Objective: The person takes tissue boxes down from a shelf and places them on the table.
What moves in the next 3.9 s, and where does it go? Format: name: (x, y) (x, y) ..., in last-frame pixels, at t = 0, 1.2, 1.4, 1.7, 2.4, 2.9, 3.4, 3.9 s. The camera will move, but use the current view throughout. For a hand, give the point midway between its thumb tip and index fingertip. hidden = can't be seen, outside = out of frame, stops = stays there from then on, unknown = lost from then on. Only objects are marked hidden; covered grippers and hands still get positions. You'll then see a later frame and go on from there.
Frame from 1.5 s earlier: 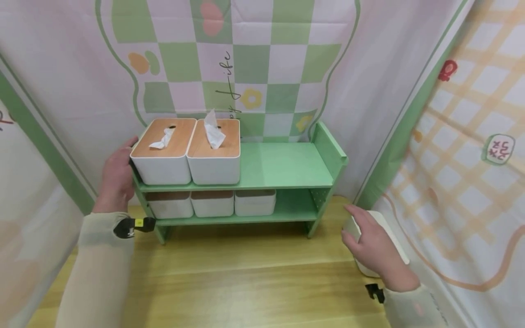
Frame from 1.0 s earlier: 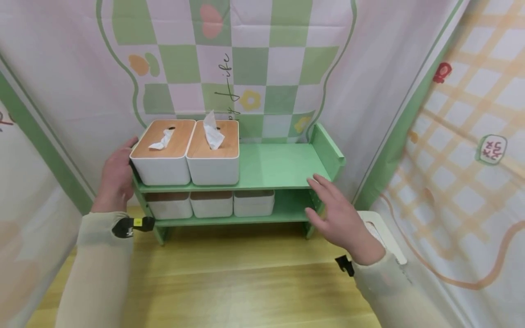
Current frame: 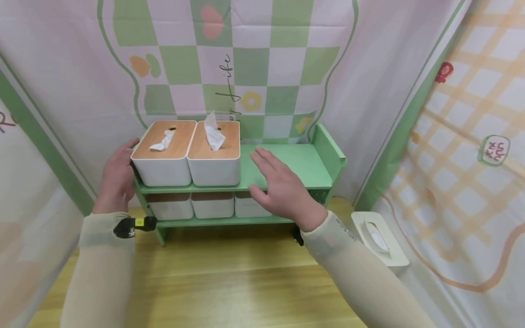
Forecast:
white tissue box with wooden lid: (214, 152) (215, 152) (216, 152) (222, 152) (237, 153) (248, 154) (250, 154) (258, 156)
right hand: (262, 169) (236, 161) (238, 161) (244, 161) (258, 164) (269, 163) (265, 164) (273, 167)

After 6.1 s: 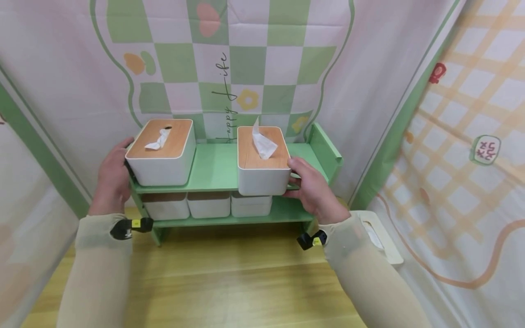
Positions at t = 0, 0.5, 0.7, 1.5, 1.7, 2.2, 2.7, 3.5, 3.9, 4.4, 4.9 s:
white tissue box with wooden lid: (263, 159) (266, 162) (266, 162) (268, 166) (268, 166) (269, 168) (268, 168) (272, 171) (274, 174) (280, 180) (286, 188)
right hand: (296, 158) (302, 164) (304, 167) (302, 175) (300, 178) (297, 175) (296, 173) (300, 173) (303, 174) (310, 180) (317, 189)

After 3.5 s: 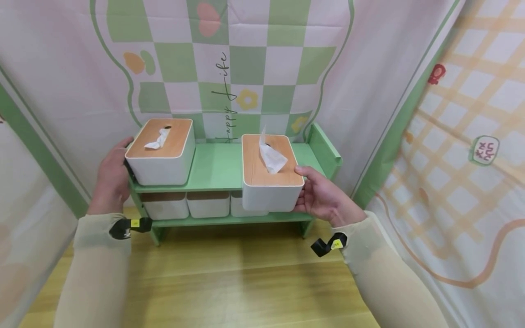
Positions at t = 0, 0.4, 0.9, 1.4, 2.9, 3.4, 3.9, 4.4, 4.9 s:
white tissue box with wooden lid: (272, 171) (274, 174) (280, 180) (285, 188) (293, 227) (297, 241) (296, 255) (295, 262) (296, 263)
right hand: (300, 173) (302, 174) (310, 180) (316, 189) (325, 233) (326, 247) (323, 264) (321, 270) (321, 272)

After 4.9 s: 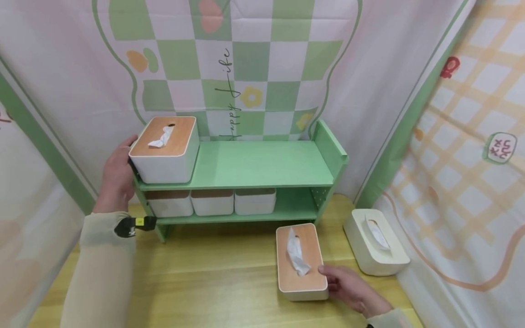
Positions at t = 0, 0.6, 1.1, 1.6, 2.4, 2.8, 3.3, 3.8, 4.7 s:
white tissue box with wooden lid: (301, 261) (304, 261) (305, 262) (307, 263) (307, 262) (313, 264) (323, 265) (334, 265) (343, 259)
right hand: (327, 271) (329, 270) (331, 272) (334, 258) (301, 272) (307, 276) (320, 278) (334, 282) (342, 276)

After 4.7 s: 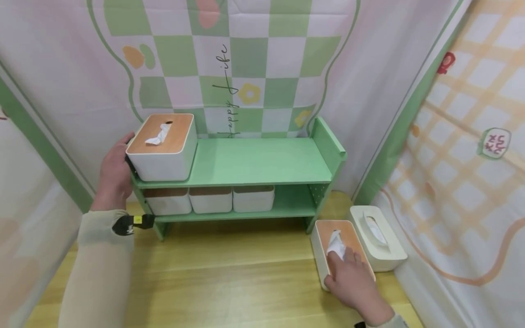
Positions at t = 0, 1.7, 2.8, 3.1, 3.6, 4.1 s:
white tissue box with wooden lid: (341, 255) (341, 241) stops
right hand: (340, 272) (340, 255) (339, 250) (337, 239) (317, 227) (282, 197)

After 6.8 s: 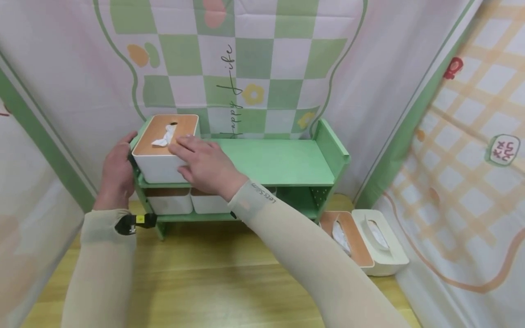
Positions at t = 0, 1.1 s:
white tissue box with wooden lid: (167, 147) (177, 148)
right hand: (183, 159) (197, 160)

